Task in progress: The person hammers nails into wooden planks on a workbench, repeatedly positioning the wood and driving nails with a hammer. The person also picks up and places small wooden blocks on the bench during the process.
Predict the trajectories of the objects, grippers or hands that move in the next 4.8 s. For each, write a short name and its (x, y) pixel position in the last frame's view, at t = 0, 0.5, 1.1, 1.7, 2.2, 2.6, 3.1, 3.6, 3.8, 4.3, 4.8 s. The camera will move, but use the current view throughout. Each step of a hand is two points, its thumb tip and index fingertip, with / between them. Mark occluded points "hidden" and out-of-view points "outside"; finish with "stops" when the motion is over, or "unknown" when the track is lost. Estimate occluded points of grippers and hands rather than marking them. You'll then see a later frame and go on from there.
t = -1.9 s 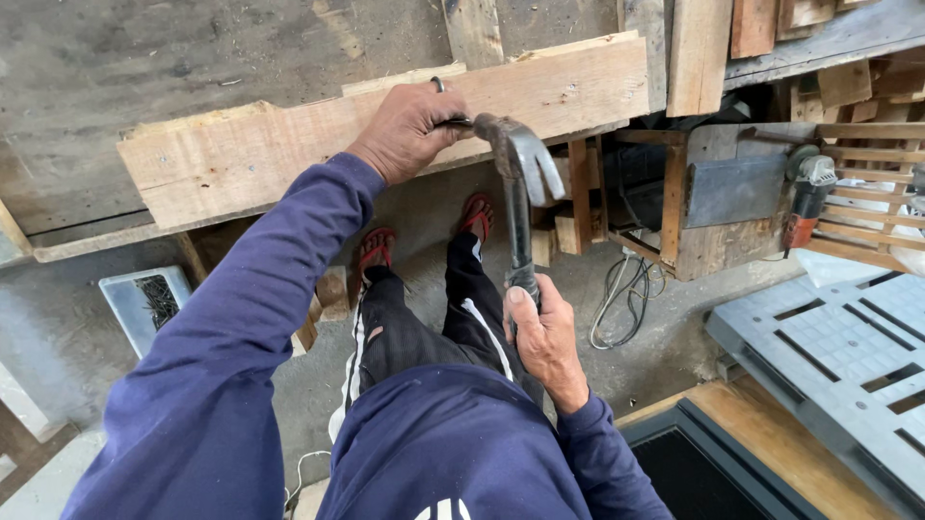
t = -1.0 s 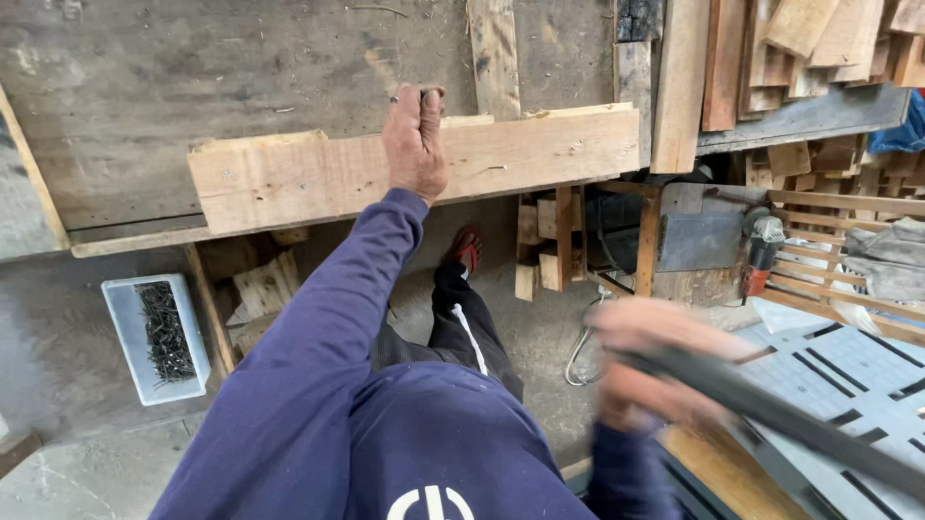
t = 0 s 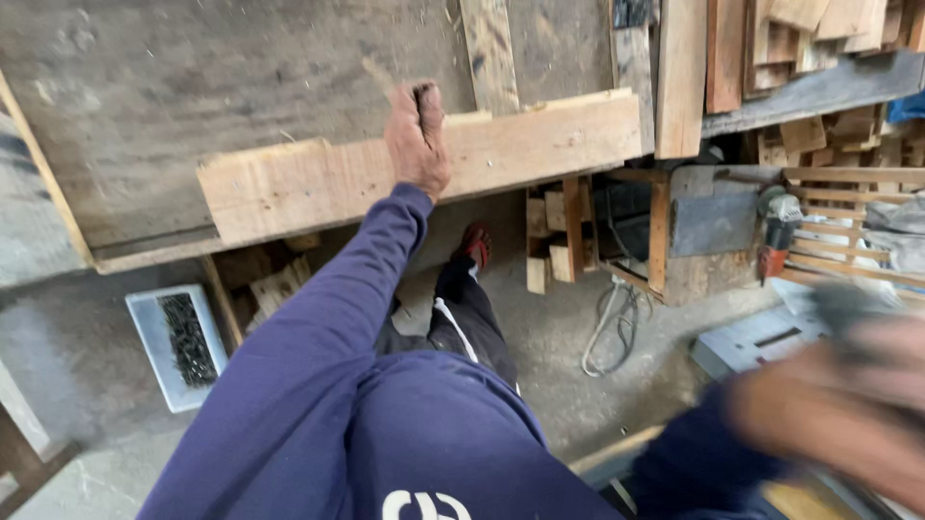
claw hammer with black handle: (860, 339) (587, 197) (518, 216) (493, 212) (496, 223) (542, 233) (518, 210) (651, 319) (557, 192) (503, 194) (482, 219)
small bunch of nails: (422, 92) (424, 88) (403, 131) (391, 131) (407, 127) (414, 132) (421, 138) hidden hidden hidden hidden
left hand: (429, 89)/(431, 92) (427, 91)/(432, 77) (421, 134)/(417, 126) (414, 127)/(416, 118) (431, 129)/(424, 115) (432, 135)/(427, 122) (438, 141)/(441, 127) (343, 110)/(339, 87) (344, 102)/(340, 85) (346, 109)/(341, 89) (350, 106)/(348, 89)
right hand: (924, 425)/(868, 408) (550, 270)/(542, 265) (520, 275)/(520, 283) (501, 271)/(505, 281) (499, 281)/(501, 292) (516, 295)/(512, 290) (504, 283)/(505, 280) (573, 325)/(535, 290) (552, 240)/(542, 245) (511, 242)/(509, 253) (499, 240)/(495, 255)

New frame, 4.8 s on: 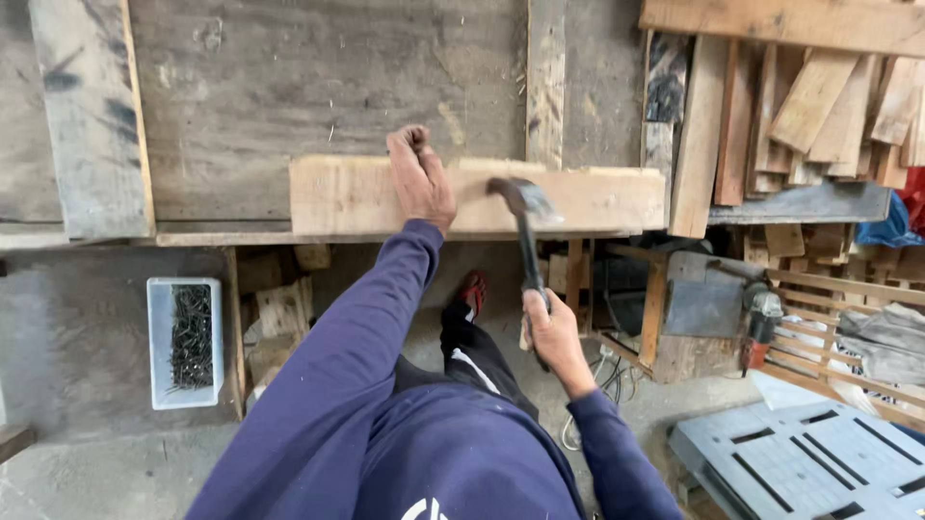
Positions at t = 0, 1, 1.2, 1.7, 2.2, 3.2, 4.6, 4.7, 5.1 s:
claw hammer with black handle: (528, 253) (538, 207) (598, 122) (628, 112) stops
pale plank with blocks nailed on: (477, 198) (458, 227) (455, 237) (439, 250) (434, 238) outside outside stops
left hand: (425, 139)/(426, 124) (437, 163)/(438, 146) (452, 169)/(446, 162) (452, 189)/(412, 183) (463, 179)/(402, 184) outside (490, 154)/(498, 143) (482, 179)/(486, 170) (483, 201)/(489, 193)
right hand: (533, 278)/(526, 292) (542, 258)/(546, 265) (620, 178)/(637, 174) (620, 206)/(630, 184) (679, 191)/(675, 187) outside (510, 141)/(504, 130) (508, 175)/(494, 164) (508, 210)/(493, 206)

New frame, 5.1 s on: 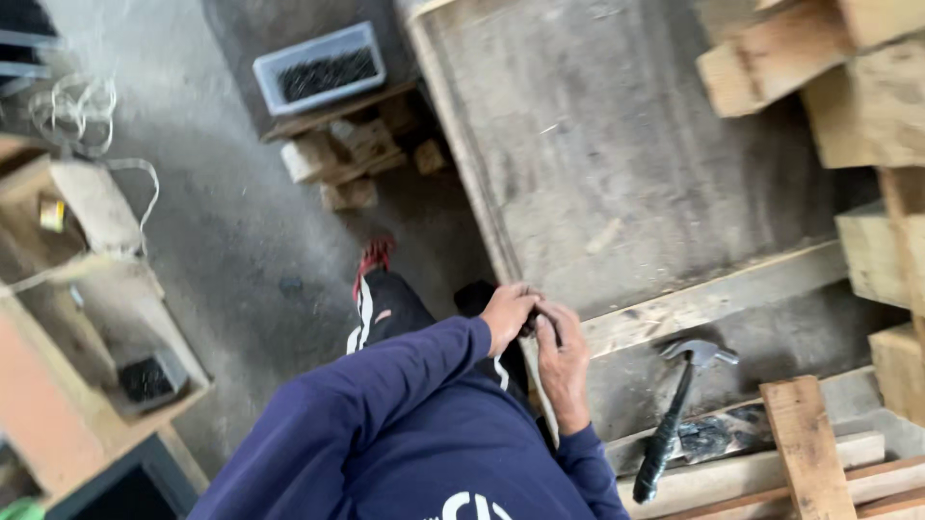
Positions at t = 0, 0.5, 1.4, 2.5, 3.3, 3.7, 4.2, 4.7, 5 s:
pale wooden block: hidden (273, 132) (282, 166) (356, 201) (353, 174) (362, 211) (435, 303) (570, 294) (575, 301)
wooden block with a round knot: hidden hidden hidden (344, 173) (345, 158) (335, 184) (376, 211) (528, 209) (540, 220)
wooden block with rusty nail holes: hidden hidden hidden (320, 192) (324, 152) stops
left hand: (540, 293)/(549, 297) (367, 247)/(381, 245) (303, 190)/(310, 190) (330, 225)/(321, 186) (370, 137)/(364, 130) (336, 199)/(313, 160) (332, 231)/(365, 150) (475, 204)/(568, 166) (487, 207)/(567, 167)
right hand: (541, 318)/(540, 302) (351, 245)/(352, 237) (287, 157)/(325, 146) (371, 219)/(406, 212) (374, 185)/(410, 192) (382, 227)/(410, 239) (437, 347)/(474, 359) (580, 331)/(602, 333) (587, 337)/(622, 352)

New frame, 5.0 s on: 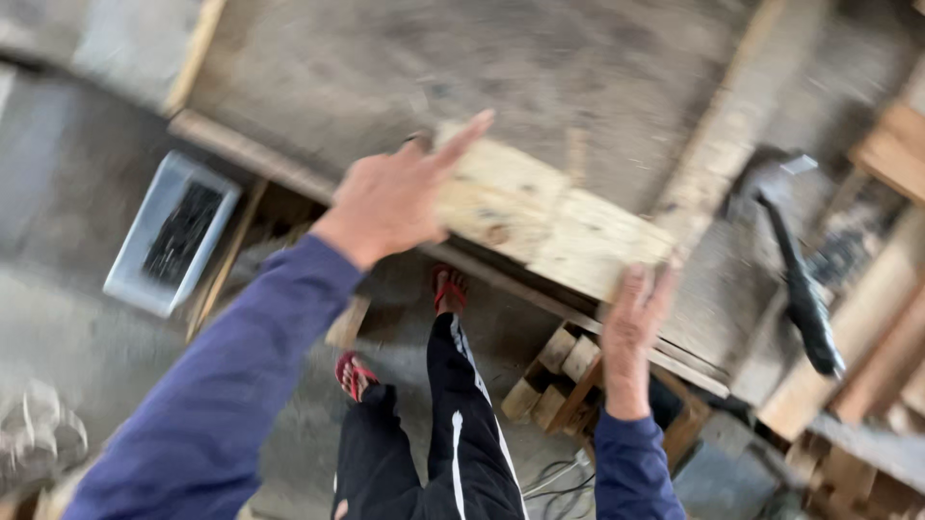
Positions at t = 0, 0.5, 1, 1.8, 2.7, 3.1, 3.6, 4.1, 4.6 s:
wooden block with rusty nail holes: (255, 294) (255, 294) (258, 285) (308, 355) (360, 135) (359, 135) (356, 138) (358, 145) (361, 133)
left hand: (436, 228)/(477, 123) (375, 358)/(373, 347) (298, 286)/(243, 265) (343, 390)/(290, 339) (334, 158)/(374, 84) (392, 239)/(407, 78) (404, 239)/(449, 134) (327, 216)/(335, 65) (348, 201)/(357, 40)
right hand: (642, 266)/(682, 246) (370, 375)/(366, 359) (316, 372)/(317, 362) (345, 364)/(363, 335) (510, 273)/(562, 211) (492, 278)/(558, 200) (518, 291)/(585, 205) (515, 297)/(584, 211) (511, 285)/(581, 200)

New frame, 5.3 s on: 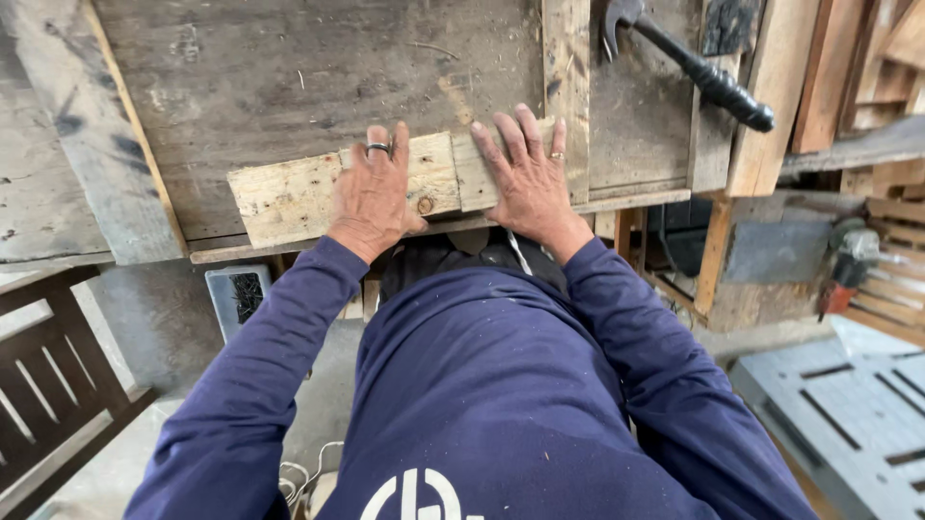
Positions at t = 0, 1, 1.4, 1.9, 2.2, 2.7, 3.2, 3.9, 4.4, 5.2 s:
pale wooden block: (506, 163) (521, 164) (623, 150) (642, 147) (665, 165) (666, 164) (679, 158) stops
wooden block with a round knot: (405, 179) (399, 165) (470, 187) (508, 179) (508, 180) (510, 181) (516, 168) stops
wooden block with rusty nail holes: (288, 199) (288, 199) (288, 199) (288, 199) (288, 199) (288, 199) (288, 199) (304, 208) (315, 195) (315, 195)
left hand: (420, 227)/(396, 125) (415, 214)/(379, 112) (475, 225)/(459, 141) (503, 224)/(494, 140) (500, 218)/(494, 135) (508, 216)/(505, 126) (258, 232)/(242, 224) (282, 235)/(242, 222) (526, 139)/(537, 132) (623, 107)/(618, 95)
right hand: (487, 212)/(475, 122) (508, 203)/(504, 110) (613, 200)/(633, 106) (627, 195)/(628, 109) (644, 208)/(639, 128) (650, 208)/(639, 126) (408, 241)/(378, 171) (352, 256)/(322, 175) (633, 179)/(631, 154) outside

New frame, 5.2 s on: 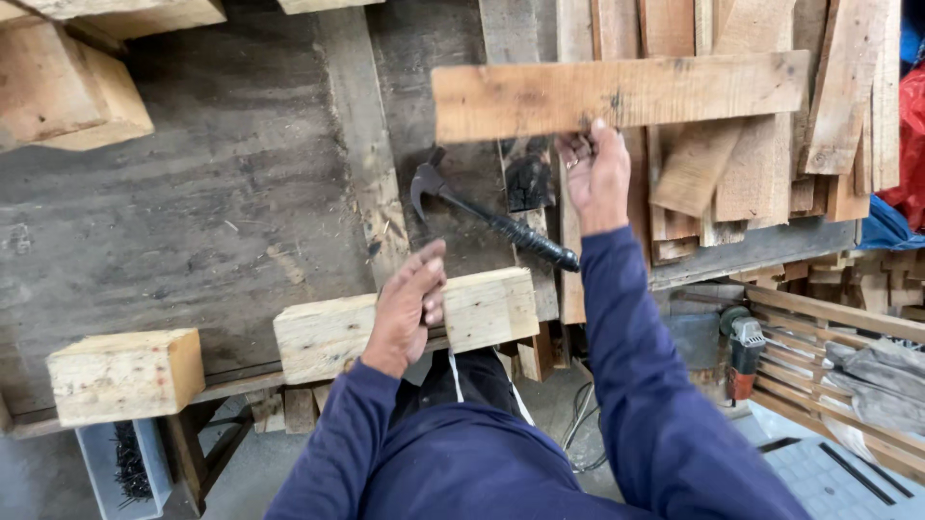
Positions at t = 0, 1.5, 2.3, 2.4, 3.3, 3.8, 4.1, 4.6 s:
pale wooden block: (488, 308) (488, 308) (488, 308) (488, 308) (502, 299) stops
orange-brown wooden plank: (622, 94) (284, 322) (334, 321) (334, 319) (320, 314) (292, 322) (323, 318) (324, 323)
left hand: (435, 263)/(440, 248) (316, 360)/(282, 290) (317, 382)/(277, 335) (306, 385)/(271, 314) (300, 385)/(261, 297) (448, 345)/(442, 271) (473, 340)/(467, 269) (467, 339)/(459, 270)
right hand: (600, 102)/(593, 98) (509, 337)/(508, 331) (505, 315)/(518, 296) (509, 315)/(520, 296) (504, 329)/(522, 289) (487, 332)/(540, 272) (483, 329)/(526, 276) (479, 332)/(521, 279)

